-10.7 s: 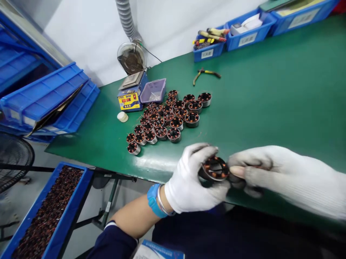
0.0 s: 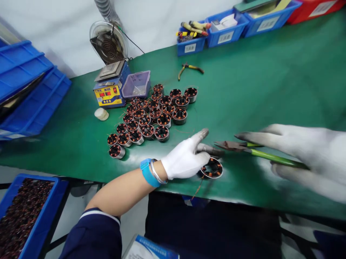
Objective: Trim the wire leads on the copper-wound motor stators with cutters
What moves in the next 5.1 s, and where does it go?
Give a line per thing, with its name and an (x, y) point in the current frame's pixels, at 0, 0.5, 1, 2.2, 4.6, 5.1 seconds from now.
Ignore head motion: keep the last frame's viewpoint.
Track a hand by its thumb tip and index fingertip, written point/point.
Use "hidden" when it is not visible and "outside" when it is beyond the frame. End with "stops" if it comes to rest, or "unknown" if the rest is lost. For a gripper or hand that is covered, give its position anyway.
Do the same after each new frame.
copper-wound motor stator: (211, 168) (211, 168) (209, 169) outside hidden hidden
copper-wound motor stator: hidden hidden hidden (162, 132) (214, 138) (215, 139)
left hand: (213, 157)/(206, 129) (213, 154)/(210, 131) (202, 139)/(192, 112) (171, 133)/(164, 129) (217, 135)/(215, 136) (217, 136)/(216, 138)

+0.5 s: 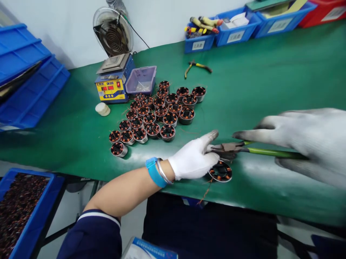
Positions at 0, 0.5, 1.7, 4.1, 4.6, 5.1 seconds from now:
green-handled cutters: hidden hidden (276, 162) hidden hidden (315, 160)
copper-wound motor stator: (220, 171) (218, 171) outside hidden hidden hidden
copper-wound motor stator: hidden hidden (167, 131) (222, 139) (224, 140) (205, 145)
left hand: (222, 156)/(218, 132) (213, 140)/(201, 111) (177, 132)/(170, 128) (225, 136)/(223, 137) (226, 137)/(224, 140) (208, 118)/(206, 109)

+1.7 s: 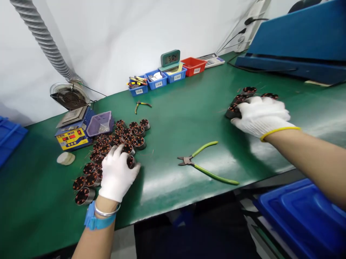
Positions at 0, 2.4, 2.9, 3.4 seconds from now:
green-handled cutters: (199, 161) hidden hidden (207, 154)
copper-wound motor stator: (129, 162) (167, 156) (168, 156) (159, 164)
left hand: (136, 161)/(131, 159) (169, 153)/(169, 154) (169, 154)/(170, 155) (148, 145)/(146, 139)

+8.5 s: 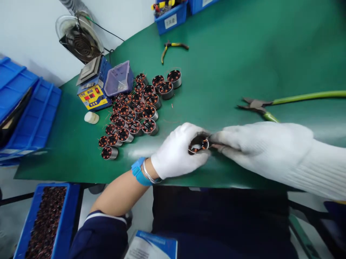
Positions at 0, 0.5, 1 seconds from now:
copper-wound motor stator: (198, 145) (205, 146) (209, 149)
left hand: (205, 150)/(207, 140) (212, 151)/(212, 145) (215, 151)/(212, 146)

